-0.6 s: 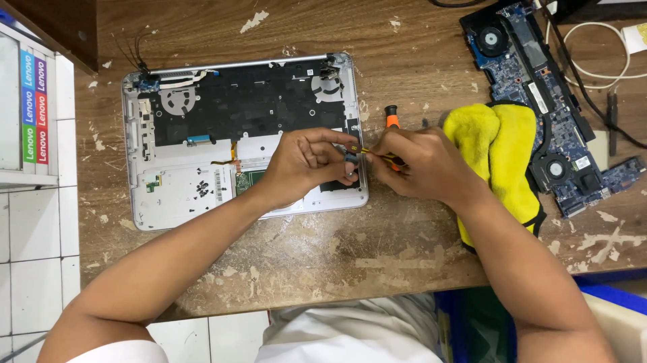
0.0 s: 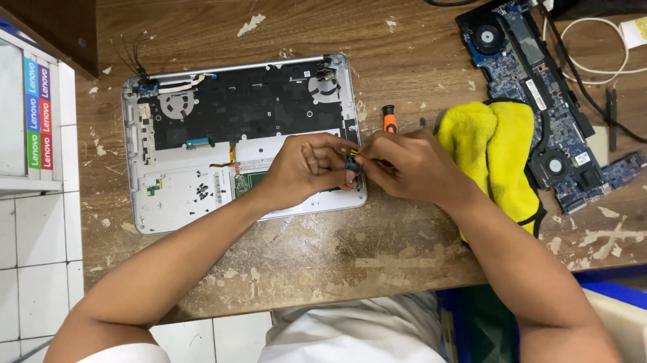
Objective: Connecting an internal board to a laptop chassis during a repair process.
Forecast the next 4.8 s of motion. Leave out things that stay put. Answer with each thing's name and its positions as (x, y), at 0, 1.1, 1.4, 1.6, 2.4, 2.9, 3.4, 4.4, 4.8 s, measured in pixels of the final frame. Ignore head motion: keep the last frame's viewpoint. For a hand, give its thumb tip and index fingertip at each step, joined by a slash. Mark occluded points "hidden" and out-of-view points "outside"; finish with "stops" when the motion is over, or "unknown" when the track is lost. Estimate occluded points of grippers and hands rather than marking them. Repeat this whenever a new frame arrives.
small blue circuit board: (352, 163) (349, 156) (346, 152) (342, 143) (344, 149) (348, 144) (347, 154) stops
small yellow-handled brush: (380, 161) (377, 159) (378, 157) (383, 155) (376, 172) (393, 147) (386, 157) (377, 162) (380, 160)
left hand: (351, 178)/(358, 151) (347, 168)/(352, 140) (345, 164)/(347, 137) (340, 157)/(342, 131) (344, 164)/(337, 142) (342, 163)/(347, 135) (346, 168)/(352, 139) (347, 169)/(352, 133) (350, 171)/(351, 126)
right hand: (360, 157)/(366, 159) (368, 152)/(375, 160) (374, 154)/(381, 161) (375, 152)/(388, 160) (359, 150)/(365, 154) (376, 139)/(387, 144) (369, 156)/(377, 155) (360, 161)/(371, 162) (368, 159)/(375, 160)

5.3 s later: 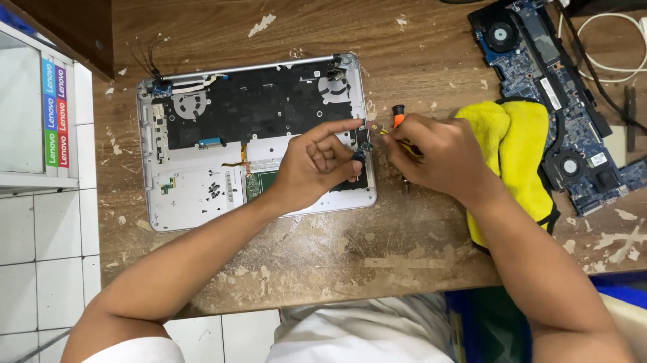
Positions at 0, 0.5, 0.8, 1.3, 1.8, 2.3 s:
small yellow-handled brush: (403, 145) (394, 157) (394, 154) (395, 153) (394, 153) (390, 154)
left hand: (358, 168)/(359, 123) (359, 169)/(363, 129) (357, 161)/(360, 125) (355, 162)/(361, 132) (352, 156)/(357, 124) (356, 161)/(361, 127)
right hand: (387, 139)/(397, 141) (377, 157)/(387, 154) (381, 154)/(390, 151) (380, 148)/(384, 150) stops

